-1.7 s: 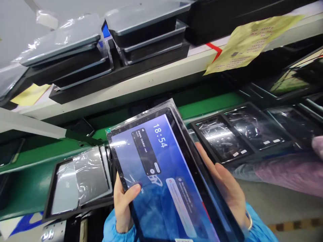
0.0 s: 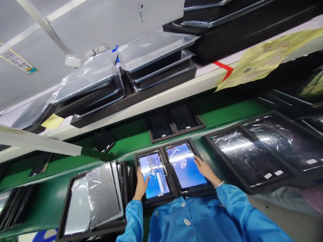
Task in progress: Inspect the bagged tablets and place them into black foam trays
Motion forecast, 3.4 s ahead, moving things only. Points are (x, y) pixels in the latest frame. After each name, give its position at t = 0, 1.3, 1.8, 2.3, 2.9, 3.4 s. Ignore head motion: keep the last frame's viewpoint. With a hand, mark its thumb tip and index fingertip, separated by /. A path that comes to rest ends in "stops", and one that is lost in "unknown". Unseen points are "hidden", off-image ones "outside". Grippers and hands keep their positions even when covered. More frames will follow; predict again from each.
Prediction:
bagged tablet with lock screen notifications: (153, 175) (256, 152) (239, 149) stops
bagged tablet with blue screen: (186, 165) (297, 145) (272, 136) stops
black foam tray: (171, 173) (273, 152) (257, 145) stops
black foam tray: (173, 124) (173, 124) (185, 126) (175, 140) (167, 177) (167, 177)
bagged gray-blue tablet: (160, 125) (160, 125) (173, 129) (159, 146) (153, 176) (148, 172)
bagged gray-blue tablet: (184, 117) (184, 117) (197, 121) (190, 135) (185, 166) (179, 165)
left hand: (149, 174)/(143, 167) (238, 164)/(222, 160) (163, 131)/(159, 131) unknown
right hand: (192, 159)/(193, 157) outside (209, 110)/(211, 109) (206, 127)/(205, 129) (176, 172)/(177, 160) (179, 170)/(171, 151)

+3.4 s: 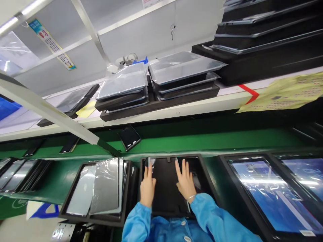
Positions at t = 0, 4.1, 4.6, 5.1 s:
bagged gray-blue tablet: (184, 178) (216, 185) stops
right hand: (183, 182)/(178, 161) (263, 99)/(263, 98) (263, 101)/(261, 99) (225, 140)/(225, 144)

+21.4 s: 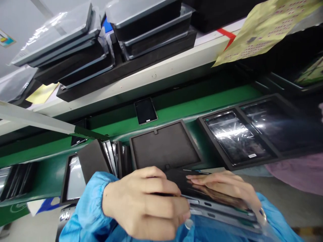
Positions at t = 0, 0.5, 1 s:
bagged gray-blue tablet: (217, 216) (211, 223) (208, 219)
bagged gray-blue tablet: (212, 192) (204, 196) (203, 198)
left hand: (187, 227)/(174, 225) (182, 225)/(171, 230) outside/(181, 221)
right hand: (218, 196)/(202, 186) (206, 198)/(193, 191) (211, 201)/(195, 194)

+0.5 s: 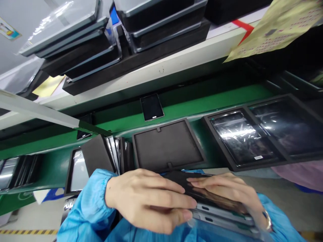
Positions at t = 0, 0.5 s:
bagged gray-blue tablet: (220, 222) (214, 218)
left hand: (189, 222)/(176, 226) outside/(187, 218)

